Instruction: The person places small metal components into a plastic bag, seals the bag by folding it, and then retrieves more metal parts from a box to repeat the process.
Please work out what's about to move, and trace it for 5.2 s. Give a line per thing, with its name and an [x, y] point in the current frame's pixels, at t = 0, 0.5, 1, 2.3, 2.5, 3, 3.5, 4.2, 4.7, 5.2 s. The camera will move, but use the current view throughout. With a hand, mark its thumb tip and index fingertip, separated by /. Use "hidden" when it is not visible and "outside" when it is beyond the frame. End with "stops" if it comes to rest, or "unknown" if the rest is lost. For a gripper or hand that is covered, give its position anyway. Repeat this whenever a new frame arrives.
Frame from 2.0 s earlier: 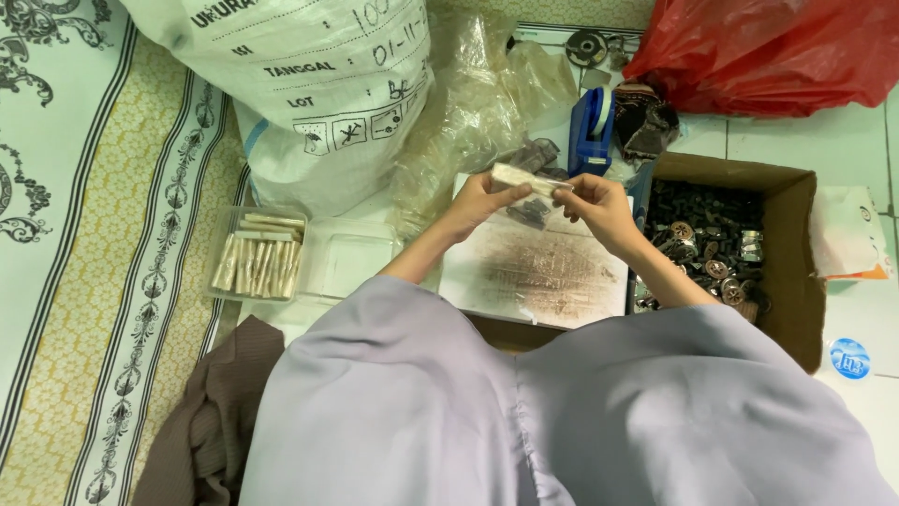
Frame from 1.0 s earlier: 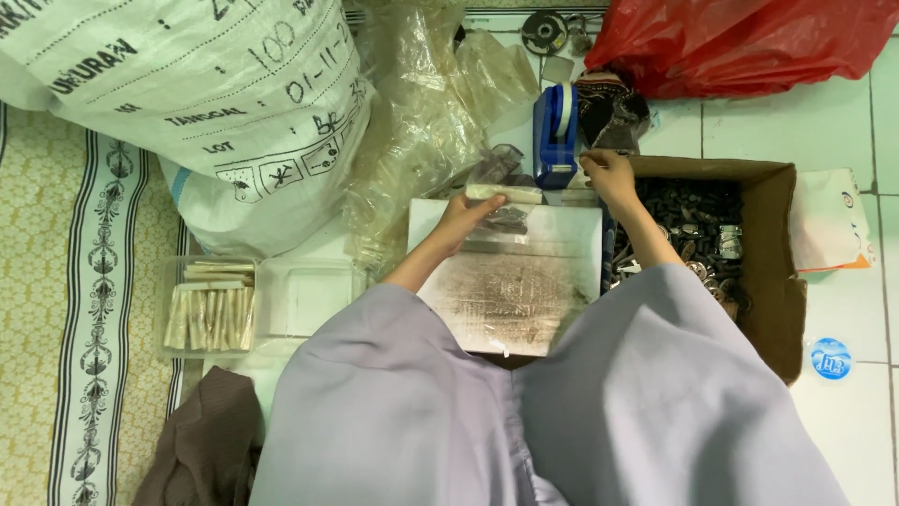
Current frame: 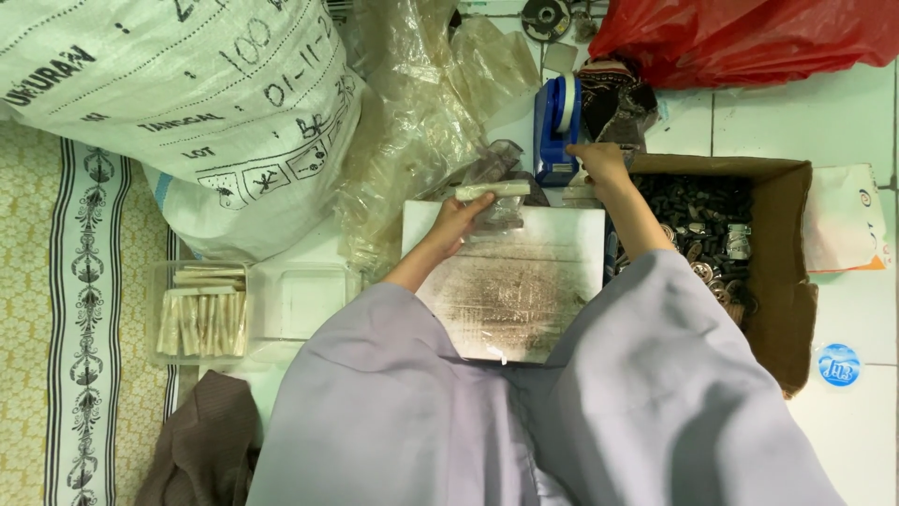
small plastic-wrapped roll of metal parts: [493, 190] [494, 190] [495, 192] [528, 196] [539, 215] [537, 233] [532, 226] [531, 235] [501, 242] [373, 257]
left hand: [502, 191]/[496, 194] [504, 194]/[497, 194] [503, 198]/[496, 194] [538, 191]/[507, 218] [560, 203]/[527, 221] [540, 227]/[512, 270] [524, 226]/[507, 267] [532, 224]/[507, 272] [504, 252]/[510, 244] [366, 266]/[360, 257]
right hand: [567, 144]/[581, 151] [559, 180]/[572, 184] [561, 185]/[567, 192] [594, 199]/[590, 192] [554, 240]/[551, 230] [540, 234]/[539, 229] [529, 231]/[531, 231] [527, 256]/[544, 229] [501, 268]/[495, 233] [389, 272]/[386, 255]

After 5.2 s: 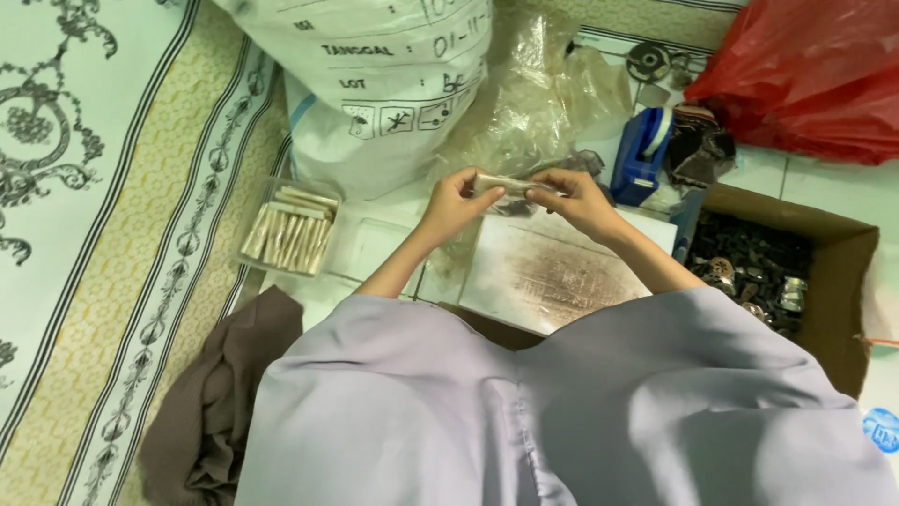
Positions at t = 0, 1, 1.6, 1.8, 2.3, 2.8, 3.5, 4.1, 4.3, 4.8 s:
small plastic-wrapped roll of metal parts: [510, 186] [400, 267] [397, 275] [400, 277] [405, 268] [411, 261] [422, 249] stops
grey-purple patterned rag: [562, 176] [562, 176] [562, 176] [562, 176] [562, 176] [562, 176] [562, 176] [594, 160] [591, 161] [625, 159]
left hand: [499, 194]/[493, 188] [406, 283]/[398, 282] [409, 285]/[398, 287] [418, 294]/[401, 277] [418, 286]/[407, 285] [427, 272]/[406, 252] [575, 198]/[562, 170] [586, 179]/[559, 167] [582, 176]/[560, 182] [608, 162]/[603, 137]
right hand: [526, 196]/[523, 184] [412, 247]/[409, 250] [410, 259]/[408, 257] [417, 269]/[406, 258] [427, 256]/[417, 255] [432, 258]/[410, 238] [603, 181]/[609, 161] [583, 174]/[583, 178] [584, 172]/[585, 189] [617, 175]/[611, 171]

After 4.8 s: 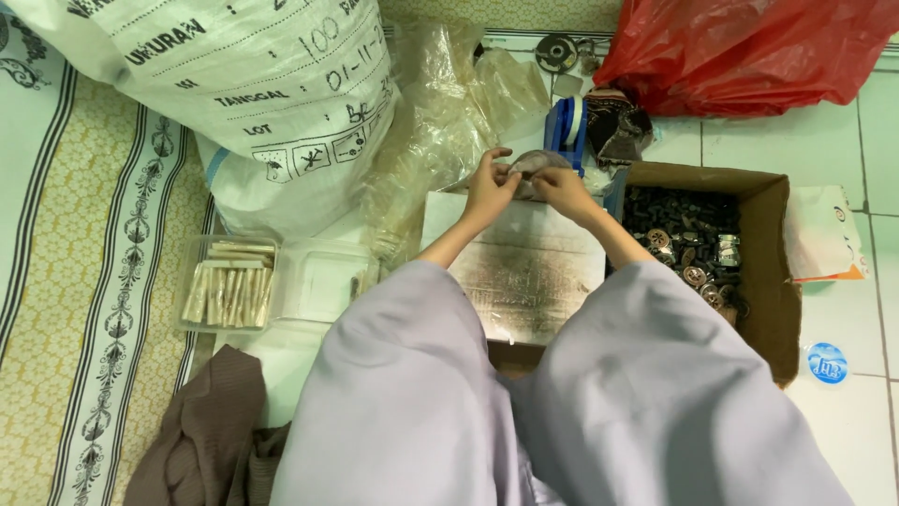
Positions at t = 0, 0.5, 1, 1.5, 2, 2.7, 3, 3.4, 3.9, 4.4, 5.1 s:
grey-purple patterned rag: [535, 170] [534, 231] [538, 233] [539, 242] [537, 249] [533, 255] stops
left hand: [518, 177]/[509, 154] [511, 233]/[533, 193] [535, 220]/[549, 192] [542, 229]/[536, 196] [544, 230]/[541, 234] [553, 241]/[546, 245] [535, 231]/[506, 249] [537, 241]/[525, 242] [543, 240]/[538, 232] [540, 233]/[532, 228] [537, 229]/[540, 218]
right hand: [534, 184]/[529, 180] [573, 220]/[573, 186] [551, 237]/[549, 210] [547, 225]/[538, 222] [558, 209]/[545, 229] [544, 241]/[541, 236] [548, 231]/[555, 238] [544, 237]/[540, 228] [550, 235]/[536, 231] [538, 235]/[540, 231] [536, 232]/[530, 227]

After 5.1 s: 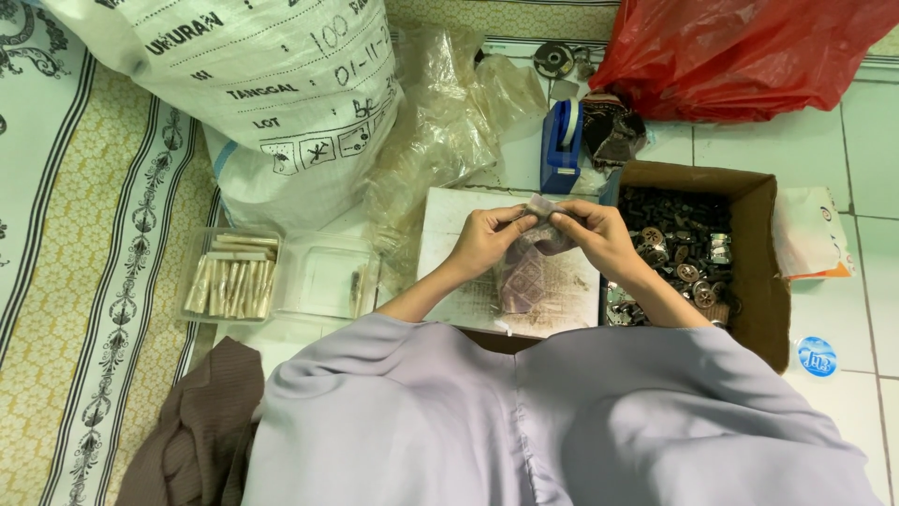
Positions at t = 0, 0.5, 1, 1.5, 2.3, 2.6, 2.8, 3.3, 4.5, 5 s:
grey-purple patterned rag: [532, 250] [521, 242] [529, 235] [526, 247] [531, 243] [520, 229] [530, 237] [529, 245] [521, 235] [527, 244]
left hand: [540, 215]/[543, 206] [510, 203]/[517, 197] [505, 196]/[525, 191] [527, 203]/[537, 204] [507, 189]/[516, 205] [490, 184]/[510, 187] [512, 192]/[533, 193] [518, 201]/[533, 200] [499, 187]/[520, 188] [534, 213]/[541, 201]
right hand: [539, 218]/[533, 213] [618, 177]/[579, 164] [649, 170]/[563, 167] [627, 189]/[541, 176] [652, 176]/[561, 162] [668, 171]/[574, 154] [656, 174]/[563, 161] [623, 188]/[540, 180] [641, 166]/[547, 164] [626, 187]/[545, 174]

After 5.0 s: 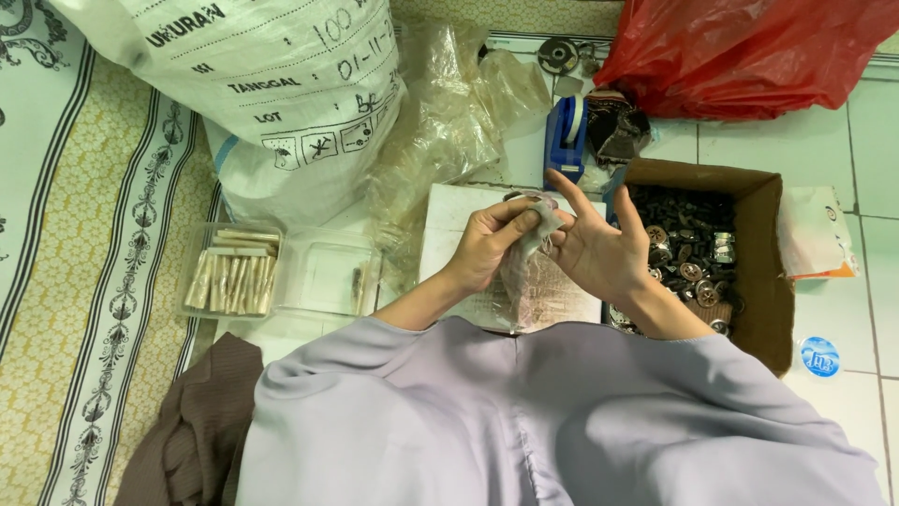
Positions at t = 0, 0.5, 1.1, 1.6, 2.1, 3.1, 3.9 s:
grey-purple patterned rag: [531, 245] [523, 224] [524, 237] [518, 232] [534, 233] [534, 230] [548, 218]
left hand: [538, 214]/[546, 201] [512, 173]/[528, 171] [518, 186]/[531, 211] [503, 170]/[522, 180] [549, 205]/[559, 195] [524, 192]/[542, 218] [543, 202]/[560, 186]
right hand: [632, 188]/[550, 174] [636, 197]/[553, 177] [588, 208]/[518, 220] [625, 185]/[535, 194] [624, 185]/[537, 207] [588, 200]/[543, 233] [629, 178]/[558, 205]

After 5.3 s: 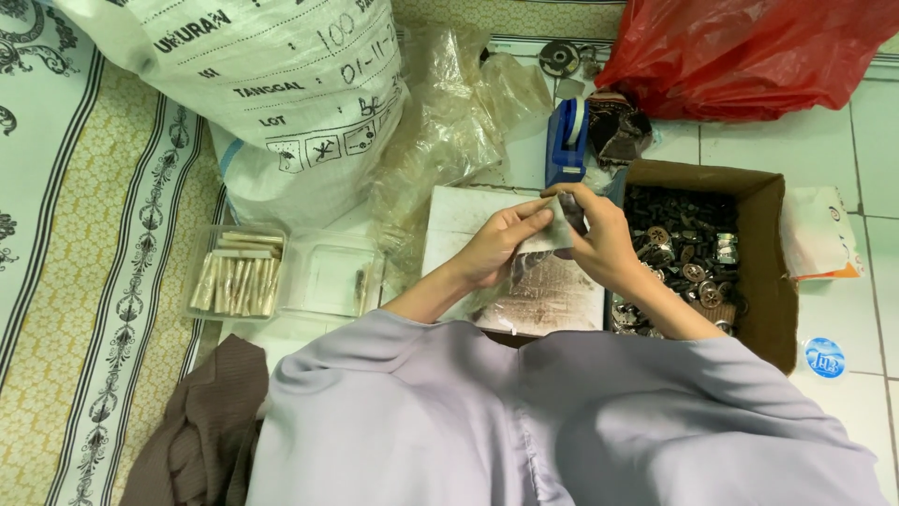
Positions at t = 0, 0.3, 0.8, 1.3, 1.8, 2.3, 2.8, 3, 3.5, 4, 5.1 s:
grey-purple patterned rag: [549, 232] [544, 237] [533, 254] [524, 234] [526, 221] [521, 212] [520, 234] [522, 231] [527, 217] [541, 222] [570, 241]
left hand: [551, 216]/[568, 202] [551, 214]/[562, 203] [546, 216]/[556, 217] [518, 191]/[535, 191] [503, 174]/[528, 182] [517, 183]/[529, 172] [524, 189]/[538, 209] [527, 193]/[540, 212] [515, 195]/[535, 194] [568, 268]/[552, 184] [477, 205]/[548, 214]
right hand: [548, 214]/[543, 194] [558, 228]/[542, 200] [549, 228]/[538, 216] [660, 174]/[559, 160] [709, 152]/[575, 144] [694, 144]/[573, 137] [640, 183]/[539, 168] [649, 177]/[540, 166] [552, 209]/[547, 196] [550, 212]/[529, 219] [569, 229]/[563, 225]

